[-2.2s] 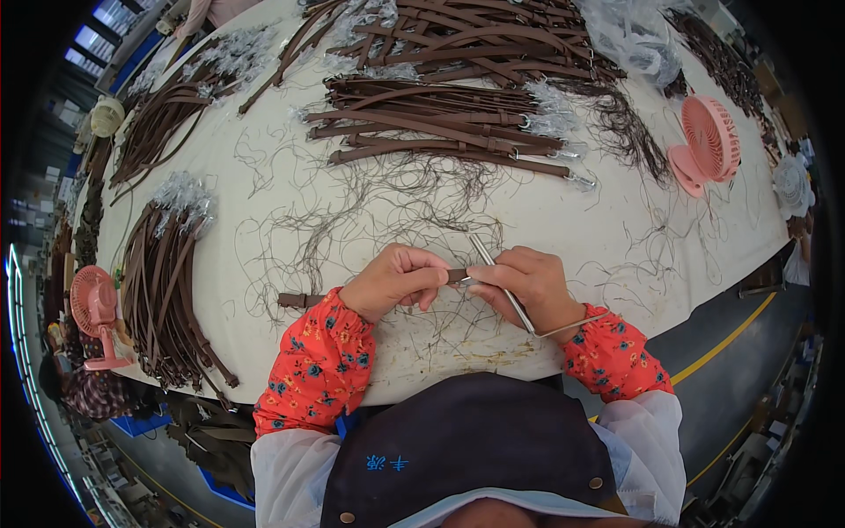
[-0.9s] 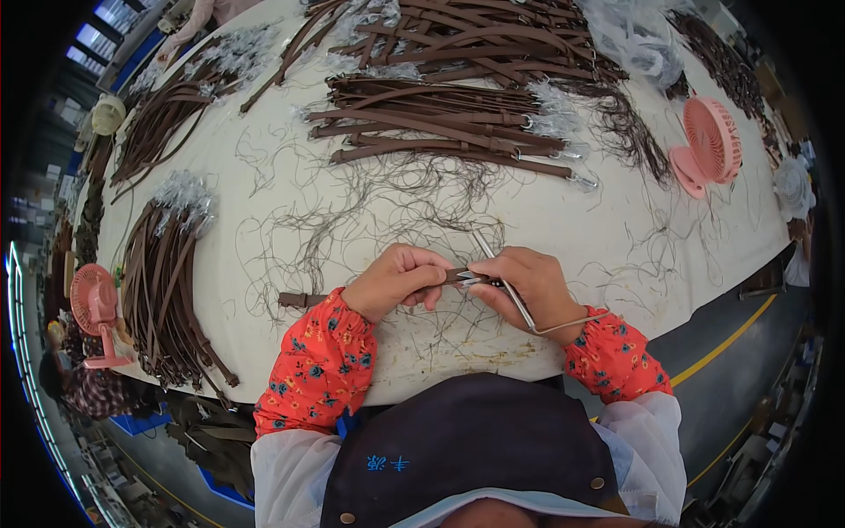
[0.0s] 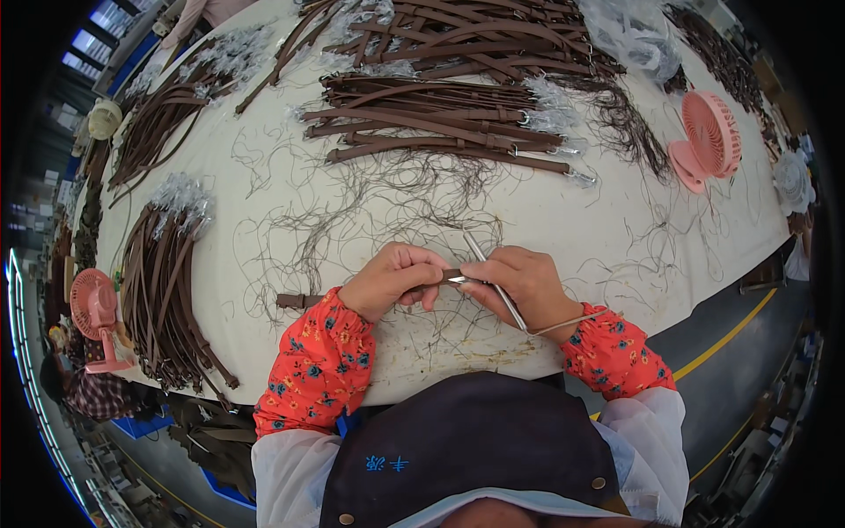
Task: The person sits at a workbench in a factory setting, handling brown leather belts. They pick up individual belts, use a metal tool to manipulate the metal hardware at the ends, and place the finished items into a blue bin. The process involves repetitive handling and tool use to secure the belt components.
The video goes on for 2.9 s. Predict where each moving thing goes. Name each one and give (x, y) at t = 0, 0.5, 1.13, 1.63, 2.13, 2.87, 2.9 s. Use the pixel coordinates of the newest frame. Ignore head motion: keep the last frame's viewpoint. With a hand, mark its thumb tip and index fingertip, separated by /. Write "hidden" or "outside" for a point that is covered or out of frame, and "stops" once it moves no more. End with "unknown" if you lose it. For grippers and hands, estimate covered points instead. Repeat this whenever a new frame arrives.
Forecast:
black thread snips: (474, 280) (479, 277) (536, 226) (571, 207) stops
corded metal pen tool: (495, 281) (500, 279) (555, 238) (513, 274) (523, 270) (544, 283) (544, 283)
left hand: (436, 270)/(451, 280) (439, 269)/(452, 280) (459, 275)/(462, 283) (447, 280)/(465, 268) (455, 271)/(452, 257) (451, 271)/(451, 264) (451, 271)/(451, 264)
right hand: (471, 288)/(472, 273) (473, 289)/(473, 267) (525, 234)/(532, 209) (488, 284)/(483, 265) (504, 272)/(498, 255) (506, 284)/(498, 277) (506, 285)/(498, 278)

